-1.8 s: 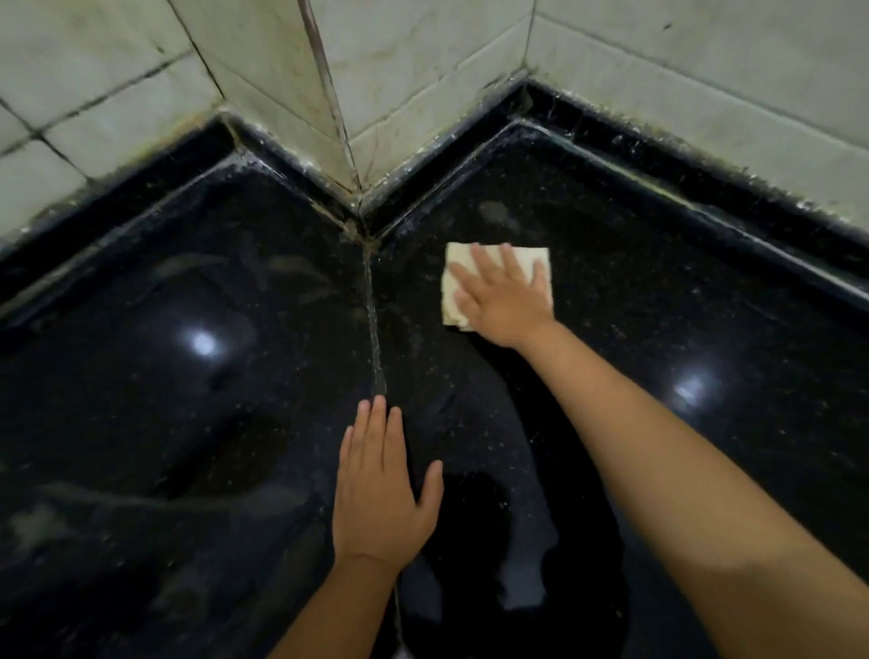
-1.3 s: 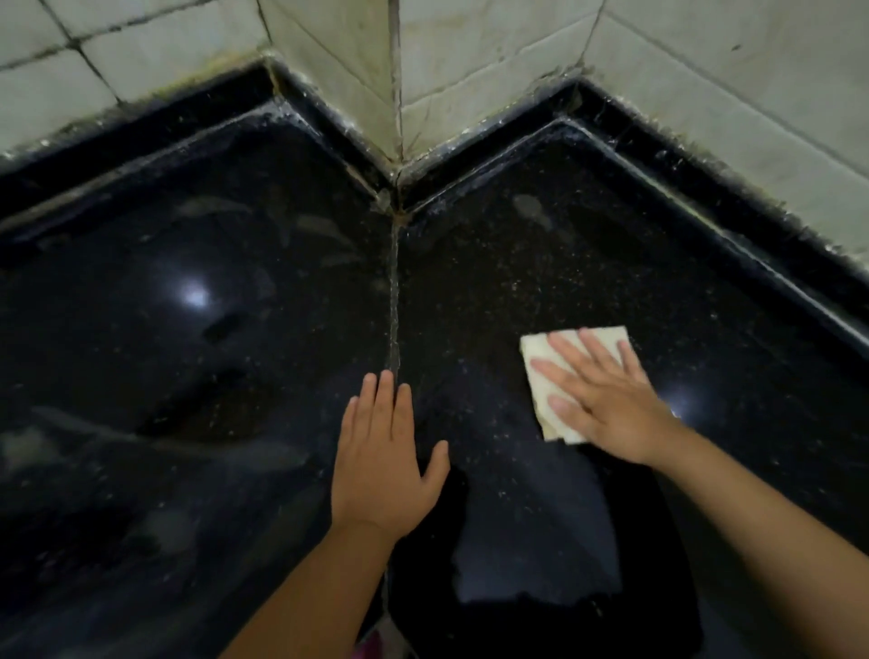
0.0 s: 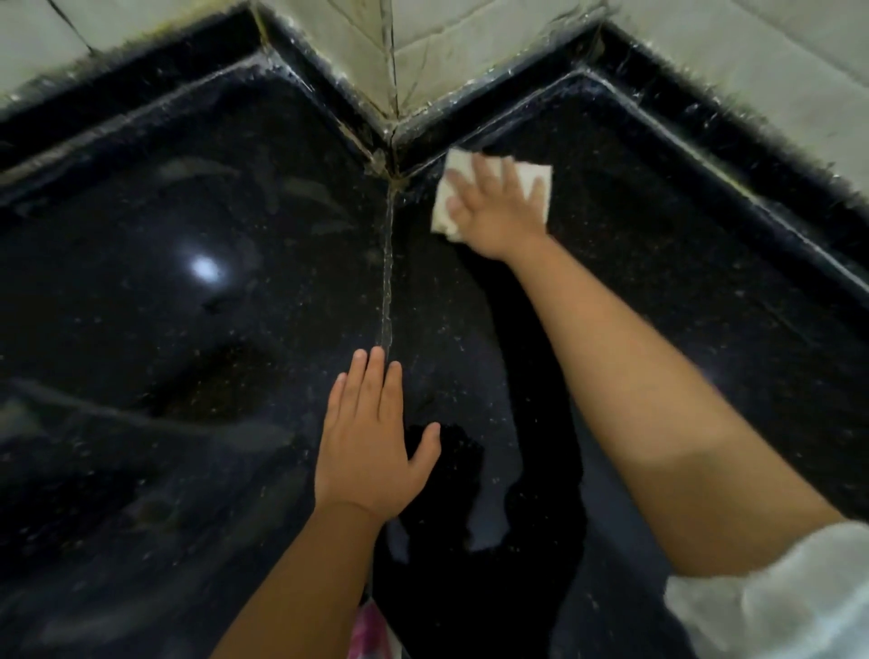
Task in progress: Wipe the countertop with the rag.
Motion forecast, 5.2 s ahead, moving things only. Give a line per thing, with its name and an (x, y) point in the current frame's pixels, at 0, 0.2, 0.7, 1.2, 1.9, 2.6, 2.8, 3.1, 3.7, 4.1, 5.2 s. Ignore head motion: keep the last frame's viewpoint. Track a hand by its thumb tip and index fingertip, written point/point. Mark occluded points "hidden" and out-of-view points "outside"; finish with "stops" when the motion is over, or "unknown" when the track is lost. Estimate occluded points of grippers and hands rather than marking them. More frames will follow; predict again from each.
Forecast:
folded cream rag: (493, 197) (482, 311) (817, 320) (539, 186) (618, 128) (608, 304) (794, 332) (715, 222) (572, 244) (729, 241) (406, 611)
left hand: (429, 411)/(380, 382) (428, 423)/(380, 388) (482, 311)/(436, 253) (465, 319)/(429, 289) (460, 318)/(432, 290) (473, 314)/(444, 253) (474, 315)/(442, 257) (474, 315)/(443, 260) (472, 316)/(440, 268) (473, 309)/(443, 257) outside/(199, 605)
right hand: (449, 199)/(450, 165) (443, 325)/(429, 284) (768, 305)/(785, 275) (501, 175)/(507, 142) (577, 117)/(593, 99) (569, 302)/(564, 262) (749, 316)/(766, 286) (676, 198)/(697, 180) (536, 239)/(533, 204) (688, 225)/(703, 200) (315, 640)/(369, 523)

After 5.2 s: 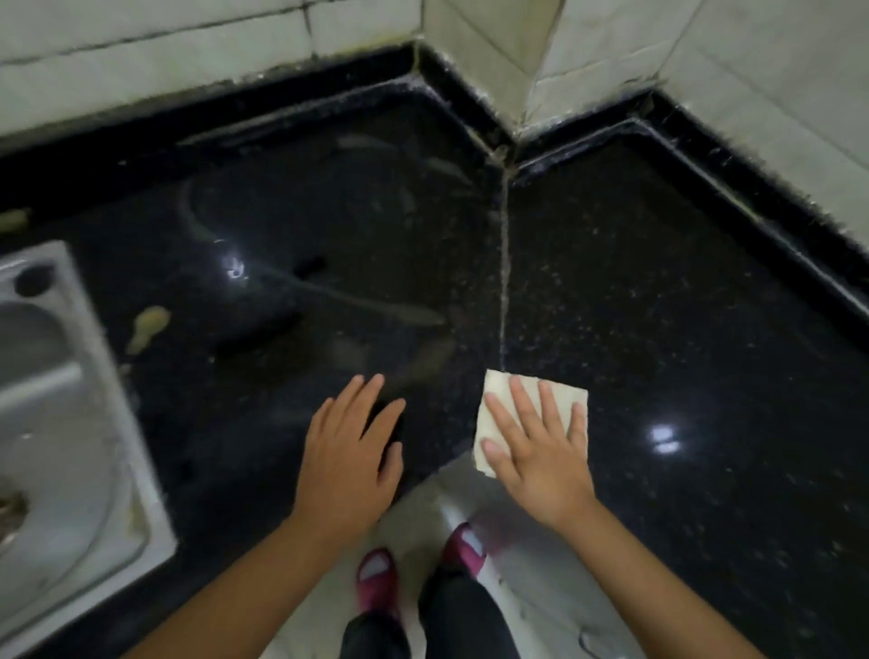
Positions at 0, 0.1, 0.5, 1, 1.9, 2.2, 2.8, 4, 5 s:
folded cream rag: (532, 424) (492, 406) (447, 306) (425, 415) (408, 379) (283, 522) (221, 583) (307, 375) (441, 370)
left hand: (393, 438)/(392, 405) (341, 473)/(336, 437) (246, 514)/(218, 492) (163, 583)/(130, 562) (162, 586)/(140, 568) (155, 590)/(142, 571) outside (217, 452)/(211, 438) (279, 401)/(258, 393)
right hand: (483, 420)/(492, 385) (448, 421)/(443, 366) (399, 305)/(404, 275) (385, 430)/(373, 372) (364, 383)/(360, 339) (221, 550)/(233, 525) (141, 639)/(190, 572) (259, 392)/(248, 363) (403, 376)/(398, 370)

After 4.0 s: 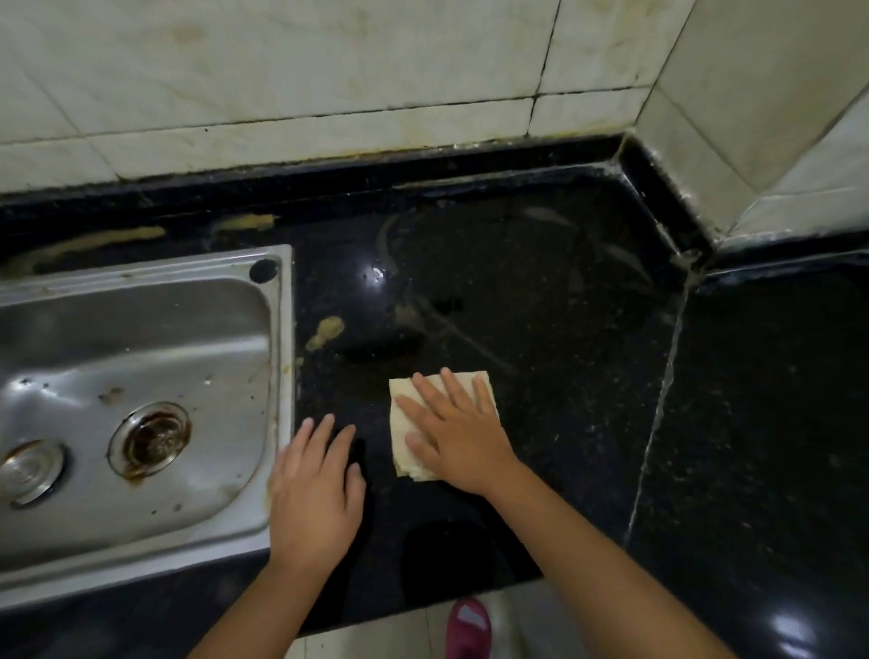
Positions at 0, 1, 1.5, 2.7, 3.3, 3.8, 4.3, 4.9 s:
folded cream rag: (444, 423) (571, 465) (484, 364) (616, 465) (559, 445) (577, 348) (661, 468) (661, 300)
left hand: (354, 466)/(347, 447) (412, 438)/(393, 420) (413, 437)/(393, 419) (415, 437)/(393, 421) (416, 437)/(392, 420) (416, 440)/(395, 424) (417, 441)/(406, 403) (497, 377)/(491, 368)
right hand: (403, 425)/(395, 392) (533, 458)/(523, 446) (449, 362)/(449, 325) (576, 449)/(565, 437) (527, 439)/(520, 434) (542, 342)/(547, 310) (616, 456)/(615, 441) (633, 289)/(651, 268)

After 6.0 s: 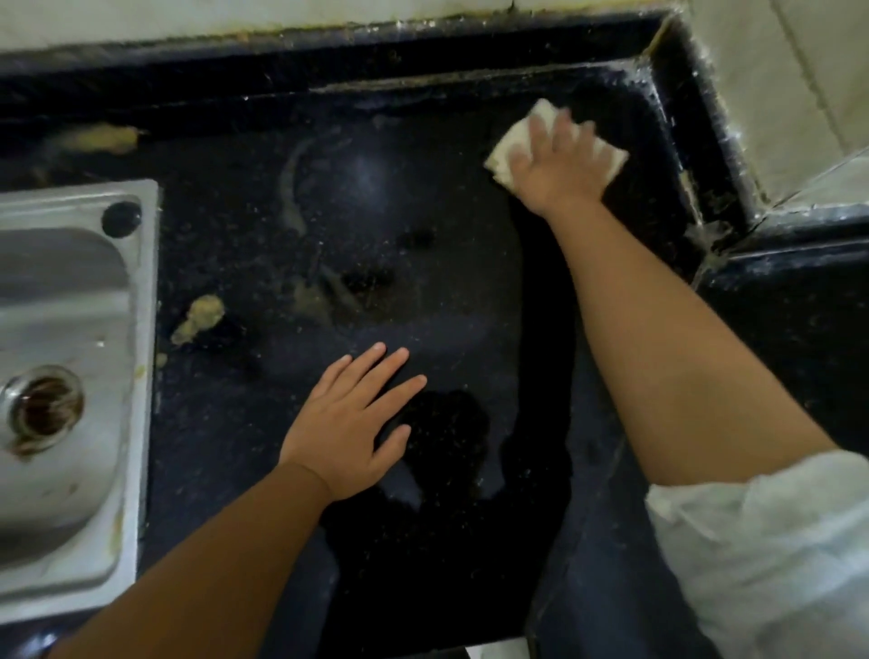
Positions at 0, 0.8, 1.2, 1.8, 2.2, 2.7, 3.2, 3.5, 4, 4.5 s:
folded cream rag: (555, 155) (612, 149) (644, 282) (657, 377) (633, 304) (609, 128) (603, 194) (540, 133) (548, 249) (240, 320)
left hand: (409, 415)/(419, 368) (409, 411)/(418, 368) (405, 418)/(417, 372) (407, 422)/(410, 384) (433, 348)/(423, 348) (458, 235)/(437, 172) (462, 233)/(442, 166) (455, 219)/(437, 162) (195, 268)/(187, 223) (135, 303)/(141, 249)
right hand: (516, 148)/(537, 113) (579, 136)/(606, 109) (605, 275)/(629, 234) (604, 370)/(641, 323) (585, 297)/(618, 254) (568, 117)/(588, 88) (569, 196)/(568, 158) (505, 126)/(510, 93) (509, 248)/(524, 204) (176, 331)/(205, 281)

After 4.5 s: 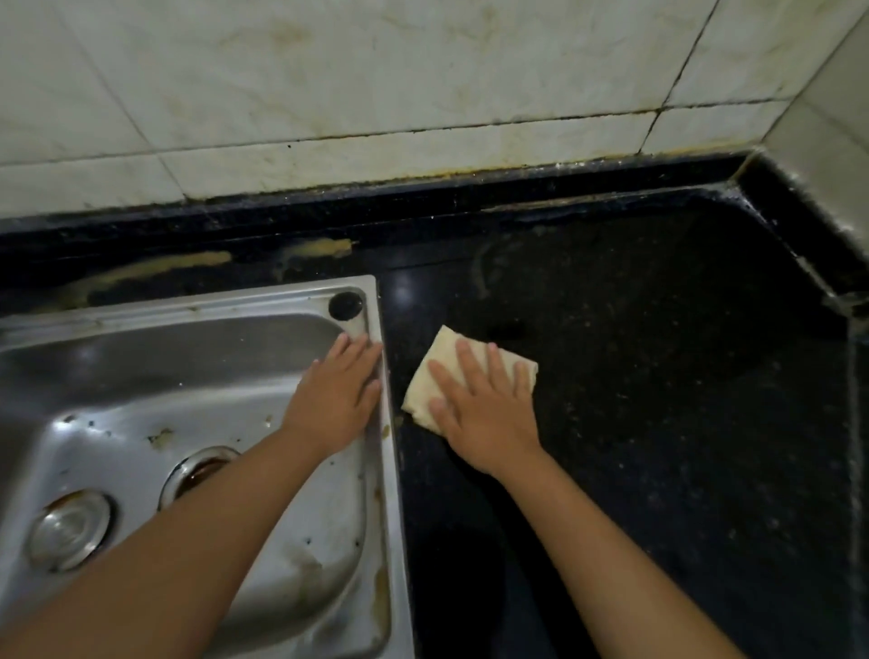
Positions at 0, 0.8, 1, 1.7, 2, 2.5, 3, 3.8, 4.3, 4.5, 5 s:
folded cream rag: (470, 385) (448, 473) (503, 601) (442, 378) (509, 480) (575, 291) (514, 346) (460, 292) (509, 248) (424, 268) (591, 408)
left hand: (377, 372)/(377, 328) (321, 483)/(319, 431) (345, 441)/(346, 393) (300, 460)/(298, 409) (352, 398)/(348, 354) (405, 333)/(380, 303) (408, 334)/(380, 305) (410, 336)/(374, 321) (407, 334)/(372, 320) (393, 332)/(371, 321) (383, 338)/(373, 316)
right hand: (426, 393)/(428, 353) (391, 483)/(395, 434) (459, 617)/(444, 564) (402, 379)/(402, 340) (479, 509)/(490, 420) (542, 286)/(550, 261) (481, 353)/(468, 343) (432, 300)/(421, 270) (479, 252)/(477, 226) (397, 279)/(383, 254) (568, 419)/(542, 406)

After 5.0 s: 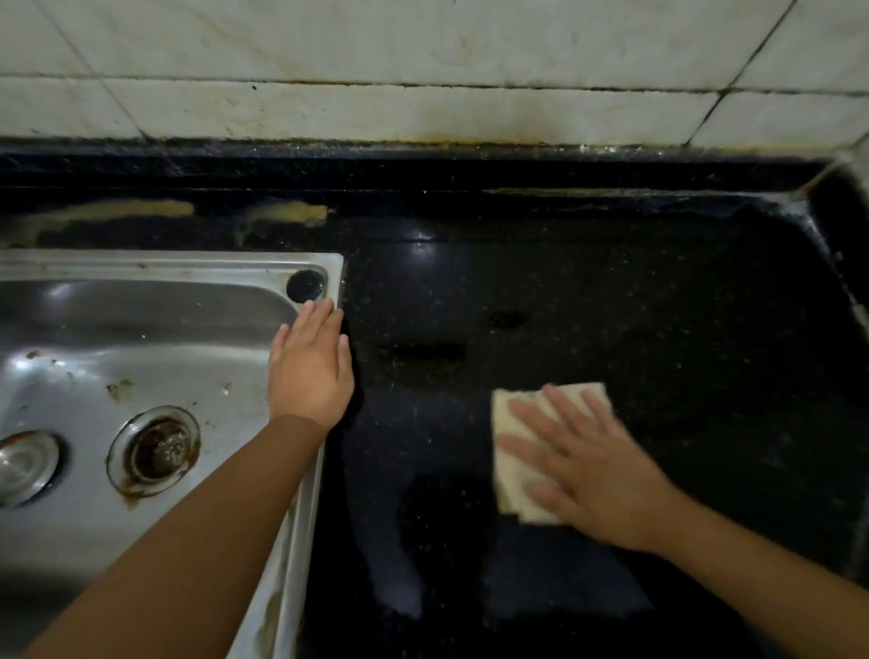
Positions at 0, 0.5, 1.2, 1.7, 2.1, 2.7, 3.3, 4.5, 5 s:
folded cream rag: (554, 451) (441, 409) outside outside outside outside outside outside outside
left hand: (337, 332)/(333, 302) (356, 337)/(342, 292) outside outside outside outside outside outside outside
right hand: (522, 462)/(503, 433) (406, 433)/(397, 395) outside/(392, 636) outside outside outside outside outside outside

